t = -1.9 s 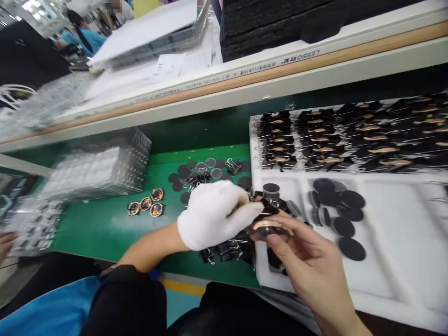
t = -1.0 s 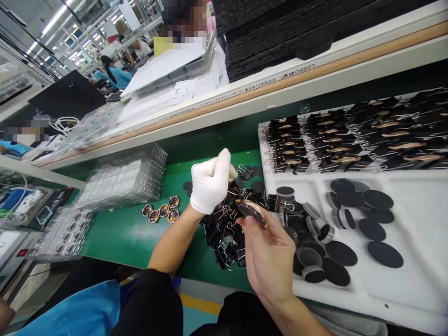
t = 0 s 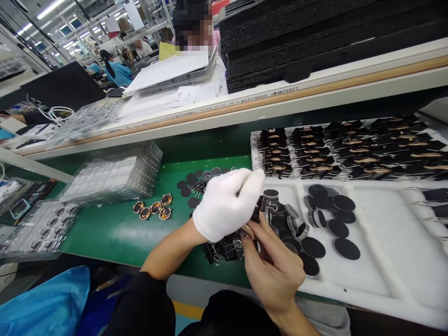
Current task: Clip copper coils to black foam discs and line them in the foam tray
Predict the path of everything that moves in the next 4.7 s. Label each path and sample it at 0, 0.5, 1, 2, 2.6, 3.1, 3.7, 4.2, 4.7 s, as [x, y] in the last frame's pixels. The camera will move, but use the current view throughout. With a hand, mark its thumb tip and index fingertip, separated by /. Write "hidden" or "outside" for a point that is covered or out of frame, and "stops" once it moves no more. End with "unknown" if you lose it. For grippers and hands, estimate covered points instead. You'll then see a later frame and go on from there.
copper ring case: [249, 233] [247, 235] [279, 222] [277, 221] [308, 222] [269, 229] [268, 228] [272, 227] [277, 223]
black foam disc: [246, 235] [262, 231] [277, 228] [275, 227] [311, 226] [268, 234] [267, 233] [273, 232] [278, 226]
black binder clip: [256, 213] [258, 221] [263, 206] [263, 209] [293, 237] hidden hidden hidden hidden
black binder clip: hidden hidden hidden hidden [260, 176] [279, 213] [279, 219] hidden hidden
left hand: [260, 175]/[262, 194] [296, 172]/[282, 196] [268, 140]/[267, 171] [221, 145]/[246, 166] [260, 163]/[243, 178] [284, 162]/[284, 189] [271, 149]/[292, 197] [318, 138]/[282, 192] [311, 144]/[301, 183]
right hand: [245, 232]/[252, 218] [248, 244]/[257, 235] [270, 229]/[276, 217] [272, 228]/[281, 219] [311, 223]/[301, 212] [258, 230]/[266, 213] [255, 230]/[264, 213] [264, 232]/[270, 216] [271, 219]/[265, 211]

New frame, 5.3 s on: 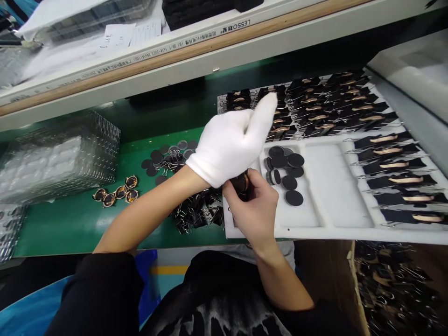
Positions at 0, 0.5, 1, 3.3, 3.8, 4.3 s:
copper ring case: [242, 183] [241, 190] [272, 195] [331, 144] stops
copper ring case: [132, 182] [132, 182] hidden hidden [205, 184] [207, 189]
black foam disc: hidden hidden hidden [277, 197] [231, 186] [221, 191]
black binder clip: hidden [234, 205] [261, 229] [315, 148] stops
black binder clip: hidden [239, 175] hidden [344, 142] stops
left hand: [284, 96]/[254, 149] [274, 138]/[248, 161] unknown
right hand: [227, 180]/[237, 193] [249, 203]/[239, 175] [285, 202]/[268, 205] unknown

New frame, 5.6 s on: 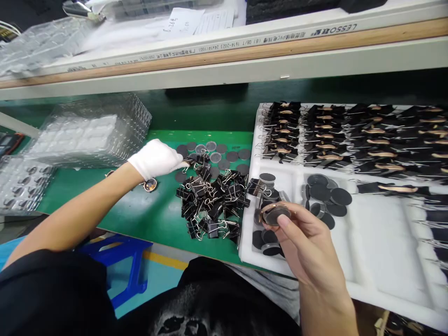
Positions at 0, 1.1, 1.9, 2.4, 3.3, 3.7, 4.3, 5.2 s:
copper ring case: [274, 215] [277, 214] [266, 203] [310, 221] [282, 196] [284, 199] [348, 233] [272, 218]
black foam disc: [277, 217] [280, 215] [259, 206] [295, 220] [277, 193] [281, 196] [337, 232] [265, 217]
black binder clip: hidden hidden [272, 190] [283, 193] [266, 183] [265, 185] [318, 248] hidden
black binder clip: hidden hidden hidden hidden hidden hidden [202, 170] [284, 201]
left hand: [192, 159]/[171, 166] [260, 235]/[225, 219] [240, 138]/[266, 177] [271, 102]/[282, 174] [243, 117]/[260, 165] [229, 125]/[259, 170] [206, 159]/[188, 169] [281, 137]/[283, 184]
right hand: [277, 213]/[276, 205] [285, 212]/[276, 202] [262, 211]/[268, 202] [296, 227]/[301, 221] [274, 204]/[281, 193] [276, 207]/[282, 196] [342, 233]/[324, 226] [256, 216]/[271, 208]

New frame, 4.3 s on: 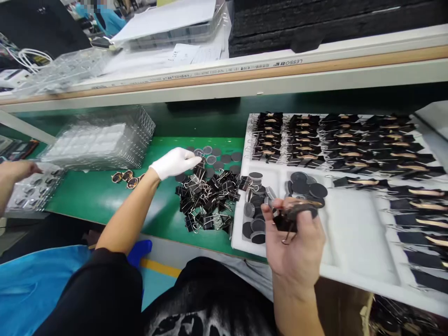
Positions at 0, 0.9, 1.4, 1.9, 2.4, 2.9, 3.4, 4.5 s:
copper ring case: [304, 206] [251, 200] [259, 197] [259, 197] [266, 196] [266, 200] [266, 205] [354, 208]
black foam disc: [303, 212] [248, 202] [259, 201] [258, 199] [267, 195] [266, 199] [266, 205] hidden
black binder clip: [284, 220] hidden hidden hidden [281, 204] [277, 210] [281, 208] [372, 214]
black binder clip: [199, 169] [257, 183] [258, 182] [259, 181] [257, 184] [257, 189] [255, 195] [333, 204]
left hand: [202, 160]/[186, 169] [250, 135]/[258, 172] [263, 110]/[247, 157] [281, 129]/[257, 172] [253, 167]/[252, 177] [252, 174]/[258, 176] [252, 170]/[240, 190] [336, 214]/[317, 196]
right hand: [299, 206]/[290, 204] [240, 200]/[249, 191] [250, 199]/[254, 192] [248, 193]/[253, 186] [256, 196]/[302, 200] [255, 219]/[288, 182] [272, 210]/[276, 191] [418, 245]/outside

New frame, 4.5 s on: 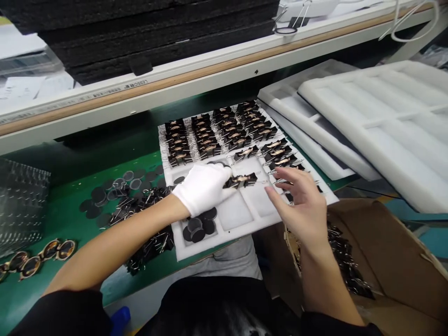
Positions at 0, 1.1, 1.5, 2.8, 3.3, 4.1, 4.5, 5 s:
copper ring case: [242, 179] [236, 194] [213, 205] hidden hidden [180, 207] stops
black foam disc: hidden [236, 195] [214, 207] hidden hidden [181, 209] [177, 208] [178, 206]
black binder clip: [251, 178] [246, 190] [221, 197] hidden hidden hidden hidden hidden
black binder clip: [232, 182] [224, 191] [202, 206] hidden hidden hidden hidden hidden
left hand: [235, 189]/[222, 181] [230, 196]/[212, 199] [202, 215]/[173, 222] [212, 192]/[192, 199] [159, 134]/[150, 176] [134, 194]/[124, 207] [153, 223]/[140, 228] [138, 207]/[134, 216]
right hand: [268, 189]/[273, 172] [239, 196]/[240, 183] [213, 204]/[219, 198] [178, 221]/[198, 159] [162, 195]/[163, 175] [174, 211]/[178, 202] [188, 192]/[176, 201] [193, 191]/[178, 199]

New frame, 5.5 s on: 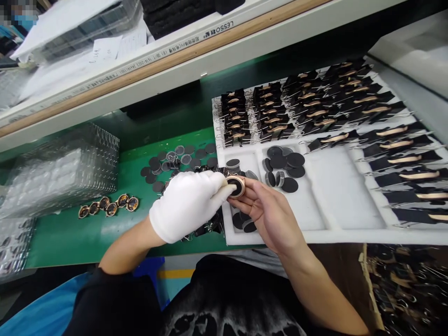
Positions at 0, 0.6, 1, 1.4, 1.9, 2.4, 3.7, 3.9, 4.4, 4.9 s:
copper ring case: [235, 186] [237, 188] [239, 191] [238, 192] [248, 179] [264, 177] [244, 190] [243, 191] [243, 193] [250, 183]
black foam disc: [234, 188] [236, 190] [239, 192] [238, 193] [248, 179] [264, 178] [244, 192] [243, 192] [242, 194] [250, 184]
left hand: [231, 184]/[214, 194] [231, 183]/[213, 192] [223, 180]/[208, 194] [223, 182]/[215, 192] [229, 193]/[230, 183] [228, 219]/[226, 220] [236, 181]/[237, 167] [232, 181]/[236, 171] [233, 184]/[239, 175] [235, 196]/[226, 193]
right hand: [251, 178]/[232, 178] [238, 191]/[233, 179] [238, 193]/[235, 182] [240, 189]/[234, 181] [263, 171]/[250, 173] [280, 172]/[265, 172] [244, 195]/[241, 181] [243, 192]/[239, 181] [245, 193]/[239, 182] [265, 177]/[252, 179]

